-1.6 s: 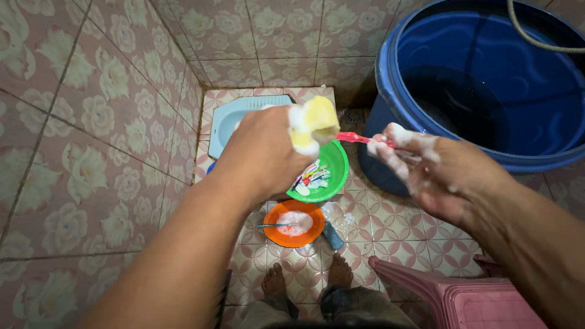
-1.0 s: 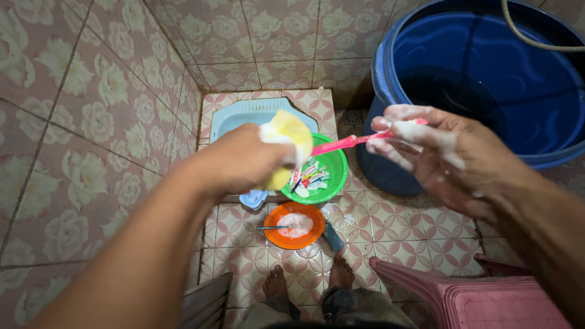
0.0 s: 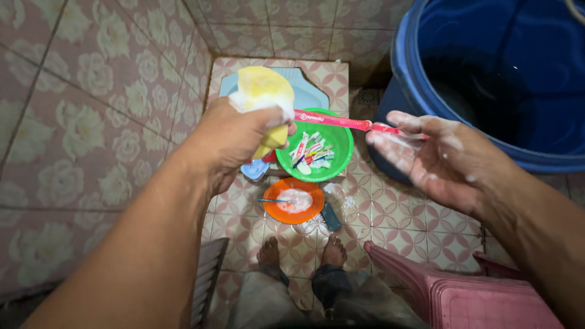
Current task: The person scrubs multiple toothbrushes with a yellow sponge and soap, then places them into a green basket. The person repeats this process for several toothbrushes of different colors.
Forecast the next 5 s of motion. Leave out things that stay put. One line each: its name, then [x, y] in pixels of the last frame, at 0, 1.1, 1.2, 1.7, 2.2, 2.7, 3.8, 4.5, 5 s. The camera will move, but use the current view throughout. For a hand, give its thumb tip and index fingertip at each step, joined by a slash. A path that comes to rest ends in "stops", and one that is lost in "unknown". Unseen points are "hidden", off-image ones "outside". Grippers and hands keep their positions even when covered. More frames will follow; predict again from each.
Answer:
yellow sponge: [265, 102] [228, 179] [229, 179] [245, 194] [259, 205] [262, 209] [261, 208] [309, 139] [357, 98]
pink toothbrush: [340, 122] [251, 199] [246, 199] [258, 205] [267, 216] [268, 218] [299, 204] stops
purple and clear toothbrush: hidden hidden hidden [299, 178] [299, 178] [299, 178] [316, 167] [309, 157] [347, 137]
left hand: [284, 116]/[289, 114] [244, 188]/[237, 186] [245, 191]/[238, 189] [254, 196]/[251, 199] [267, 208]/[263, 213] [268, 212]/[266, 215] [267, 212]/[264, 217] [305, 129]/[319, 141] [360, 121]/[345, 106]
right hand: [402, 118]/[389, 120] [360, 203]/[345, 204] [355, 200]/[342, 203] [331, 182]/[325, 186] [321, 168]/[320, 167] [316, 163]/[313, 160] [328, 152]/[324, 155] [320, 153]/[315, 149] [364, 144]/[353, 138]

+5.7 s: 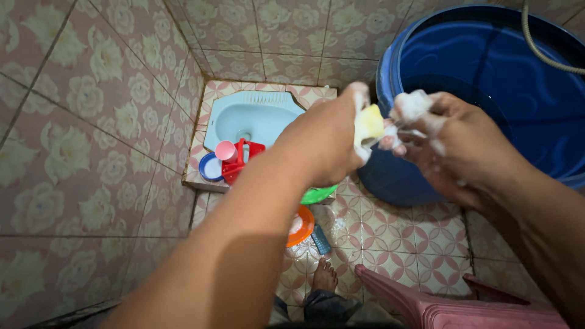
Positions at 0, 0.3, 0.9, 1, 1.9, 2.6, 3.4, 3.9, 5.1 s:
yellow sponge: [368, 124] [329, 130] [315, 118] [297, 111] [361, 131] [361, 139] [337, 137] [355, 134] [342, 110]
purple and clear toothbrush: [382, 126] [357, 127] [358, 115] [357, 112] [331, 138] [367, 156] [362, 148] [382, 142] [370, 134]
left hand: [360, 151]/[359, 107] [312, 140]/[330, 110] [311, 143]/[315, 93] [305, 125]/[303, 74] [360, 145]/[368, 121] [355, 160]/[348, 115] [343, 156]/[337, 111] [365, 146]/[352, 133] [336, 131]/[329, 113]
right hand: [406, 103]/[402, 105] [420, 91]/[410, 104] [437, 86]/[417, 100] [440, 83]/[421, 98] [398, 113]/[383, 139] [394, 137]/[379, 165] [423, 132]/[398, 155] [412, 145]/[392, 146] [405, 147]/[394, 166]

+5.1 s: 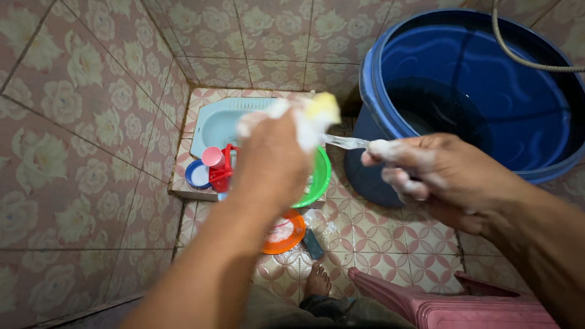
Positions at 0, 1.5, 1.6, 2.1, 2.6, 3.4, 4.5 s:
yellow sponge: [319, 114] [289, 122] [307, 117] [294, 106] [306, 120] [258, 110] [325, 103]
purple and clear toothbrush: [340, 142] [334, 148] [334, 146] [343, 136] [333, 141] [335, 142] [338, 129]
left hand: [314, 136]/[306, 117] [296, 126]/[281, 106] [315, 133]/[309, 118] [297, 117]/[293, 93] [315, 135]/[308, 132] [268, 115]/[257, 102] [341, 119]/[312, 68]
right hand: [381, 148]/[373, 167] [365, 157]/[358, 159] [361, 156]/[354, 160] [381, 146]/[368, 157] [366, 157]/[361, 157] [371, 125]/[376, 161] [362, 150]/[379, 166]

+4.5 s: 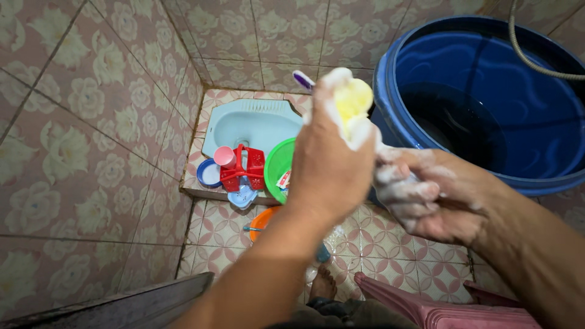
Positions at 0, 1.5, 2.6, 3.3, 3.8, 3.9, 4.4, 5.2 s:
yellow sponge: [351, 103] [374, 119] [322, 137] [363, 94] [354, 109] [351, 115] [363, 134] [357, 96]
purple and clear toothbrush: [361, 131] [341, 114] [374, 142] [395, 143] [389, 173] [388, 173] [389, 179] [375, 84]
left hand: [367, 120]/[341, 68] [368, 154]/[357, 104] [348, 153]/[335, 153] [378, 108]/[378, 96] [357, 66]/[371, 75] [338, 70]/[363, 83] [356, 107]/[376, 109] [371, 104]/[365, 89]
right hand: [384, 153]/[402, 170] [403, 133]/[416, 155] [409, 134]/[396, 139] [395, 124]/[380, 130] [373, 127]/[365, 145] [376, 121]/[373, 145] [380, 103]/[364, 124] [386, 121]/[358, 113]

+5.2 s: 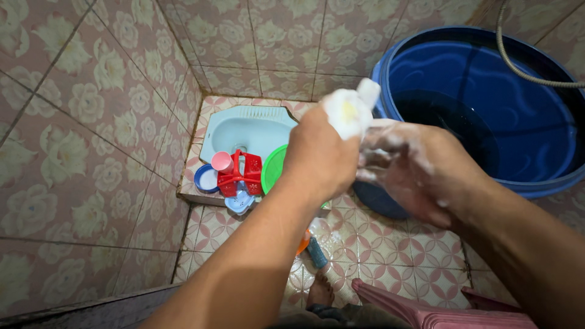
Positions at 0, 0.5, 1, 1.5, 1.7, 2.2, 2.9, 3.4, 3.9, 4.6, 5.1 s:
yellow sponge: [348, 112] [349, 152] [347, 141] [308, 150] [309, 135] [367, 121] [340, 126] [291, 144] [347, 130] [304, 126] [350, 129]
purple and clear toothbrush: [364, 102] [378, 152] [368, 147] [345, 163] [344, 149] [353, 137] [364, 145] [348, 149] [366, 136] [340, 140] [365, 141]
left hand: [361, 120]/[356, 106] [369, 168]/[345, 152] [353, 150]/[359, 141] [338, 156]/[328, 146] [328, 142]/[317, 129] [375, 120]/[370, 92] [366, 128]/[343, 111] [313, 134]/[298, 148] [351, 142]/[349, 138] [311, 147]/[303, 149] [361, 144]/[351, 123]
right hand: [375, 136]/[349, 128] [416, 119]/[401, 134] [391, 119]/[387, 136] [384, 135]/[384, 152] [386, 125]/[377, 142] [402, 109]/[387, 136] [396, 123]/[383, 142] [401, 133]/[388, 135] [394, 93]/[378, 133] [398, 108]/[379, 129] [386, 110]/[394, 137]

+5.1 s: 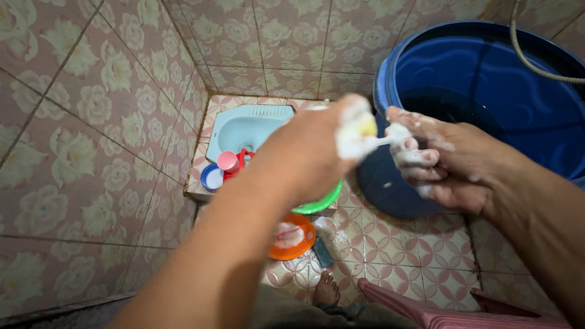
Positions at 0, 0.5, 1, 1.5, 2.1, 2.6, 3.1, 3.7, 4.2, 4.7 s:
yellow sponge: [360, 130] [323, 137] [381, 101] [352, 121] [407, 110] [394, 137] [344, 140] [381, 131] [308, 102] [377, 113]
purple and clear toothbrush: [376, 142] [371, 129] [407, 184] [392, 172] [408, 151] [420, 135] [396, 141] [412, 136] [382, 124] [355, 128]
left hand: [371, 145]/[361, 123] [335, 140]/[310, 123] [394, 112]/[390, 89] [347, 82]/[370, 90] [416, 118]/[409, 100] [389, 165]/[384, 123] [357, 169]/[346, 150] [383, 155]/[369, 123] [326, 118]/[318, 107] [382, 126]/[368, 109]
right hand: [399, 109]/[407, 138] [400, 109]/[379, 120] [380, 150]/[372, 169] [375, 143]/[364, 164] [440, 75]/[380, 98] [439, 93]/[437, 103] [465, 58]/[484, 88] [461, 89]/[447, 106] [438, 102]/[423, 117] [399, 122]/[404, 142]

